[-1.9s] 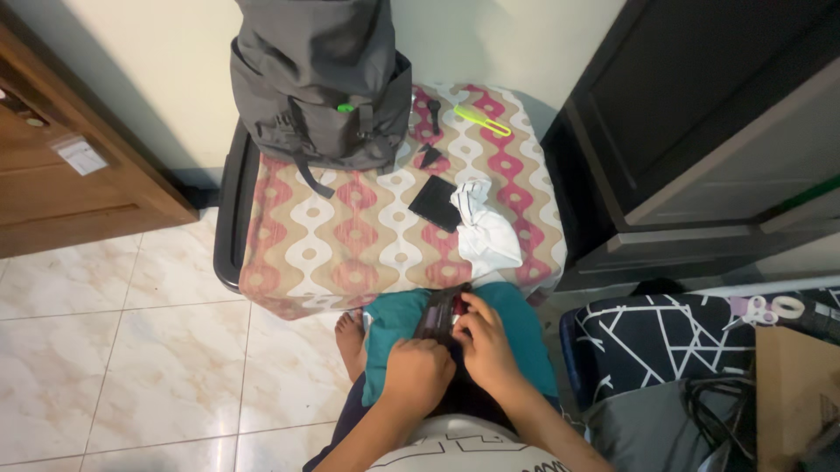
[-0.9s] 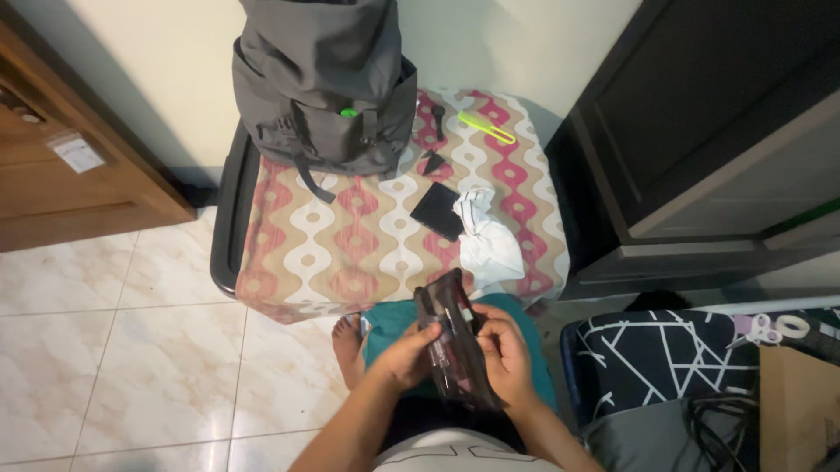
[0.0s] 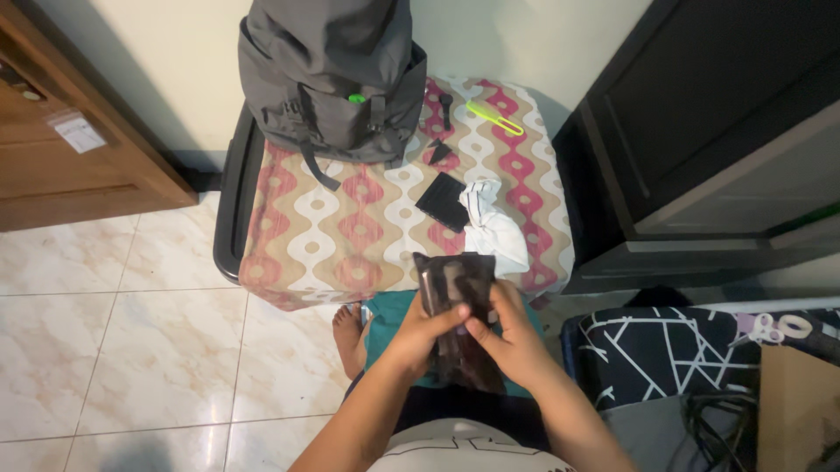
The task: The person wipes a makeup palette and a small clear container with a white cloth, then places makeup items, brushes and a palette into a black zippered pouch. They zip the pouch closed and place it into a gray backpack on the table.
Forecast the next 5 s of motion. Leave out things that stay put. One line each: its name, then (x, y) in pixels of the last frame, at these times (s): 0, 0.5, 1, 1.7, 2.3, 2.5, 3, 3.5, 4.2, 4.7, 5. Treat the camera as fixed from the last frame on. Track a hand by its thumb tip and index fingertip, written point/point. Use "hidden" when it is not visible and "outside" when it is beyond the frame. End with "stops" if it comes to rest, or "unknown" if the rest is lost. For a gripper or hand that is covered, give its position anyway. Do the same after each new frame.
black translucent zippered makeup pouch: (459, 319) (465, 319) (467, 314) (460, 329) (462, 334) (456, 326) (458, 331) (484, 345) (486, 340) (492, 341) (512, 349)
left hand: (464, 308)/(458, 277) (443, 269)/(473, 275) (436, 265)/(478, 271) (446, 300)/(462, 285) (442, 304)/(462, 288) (431, 294)/(462, 295) (436, 291)/(465, 296) (485, 308)/(480, 299) (494, 405)/(483, 341) (491, 407)/(482, 342) (504, 384)/(495, 348)
right hand: (468, 323)/(475, 285) (460, 319)/(461, 293) (460, 312)/(455, 287) (479, 312)/(476, 301) (477, 321)/(474, 291) (480, 332)/(487, 300) (479, 355)/(475, 332) (502, 353)/(508, 340) (493, 363)/(497, 353) (501, 357)/(505, 346) (525, 354)/(532, 348)

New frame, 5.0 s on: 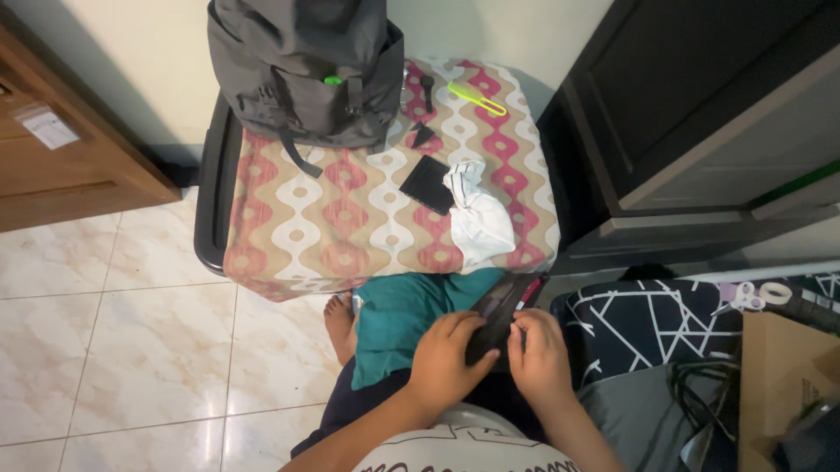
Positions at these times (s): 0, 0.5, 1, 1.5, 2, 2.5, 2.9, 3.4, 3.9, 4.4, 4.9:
black translucent zippered makeup pouch: (499, 321) (509, 317) (510, 315) (491, 319) (421, 258) (410, 225) (406, 190) (417, 207) (378, 189) (393, 78) outside
white cloth: (479, 218) (479, 218) (479, 218) (479, 218) (470, 196) (438, 194) (439, 207) (436, 166) (459, 257) (431, 148) (431, 148)
gray backpack: (306, 67) (306, 67) (306, 67) (306, 67) (306, 67) (306, 67) (306, 67) (306, 67) (306, 67) (306, 67) (325, 54)
left hand: (492, 356)/(482, 321) (506, 340)/(504, 333) (504, 356)/(498, 351) (482, 325)/(488, 310) (412, 251)/(422, 251) (419, 217)/(409, 204) (412, 184)/(396, 168) (417, 198)/(402, 176) (354, 172)/(360, 167) (377, 48)/(362, 44) (317, 67)/(314, 49)
right hand: (512, 326)/(519, 319) (513, 336)/(517, 331) (546, 291)/(554, 286) (535, 271)/(533, 269) (468, 227)/(477, 194) (430, 223)/(435, 211) (432, 213)/(439, 204) (463, 164)/(437, 172) (464, 224)/(465, 221) (464, 118)/(431, 107) outside

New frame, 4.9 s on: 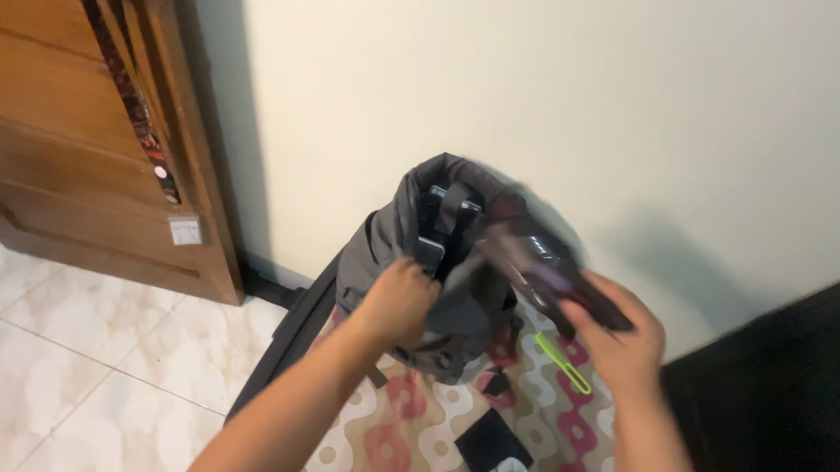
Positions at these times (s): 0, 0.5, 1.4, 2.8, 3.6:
black translucent zippered makeup pouch: (541, 266) (453, 259) (429, 243) (425, 251) (406, 265)
gray backpack: (430, 269) (430, 263) (425, 264) (425, 270) (414, 287)
left hand: (421, 315)/(426, 294) (416, 320)/(424, 301) (400, 329)/(404, 325) (371, 326)/(379, 319) (338, 344)/(364, 304)
right hand: (564, 307)/(580, 276) (473, 265)/(462, 245) (432, 232)/(437, 205) (418, 264)/(447, 229) (407, 280)/(424, 239)

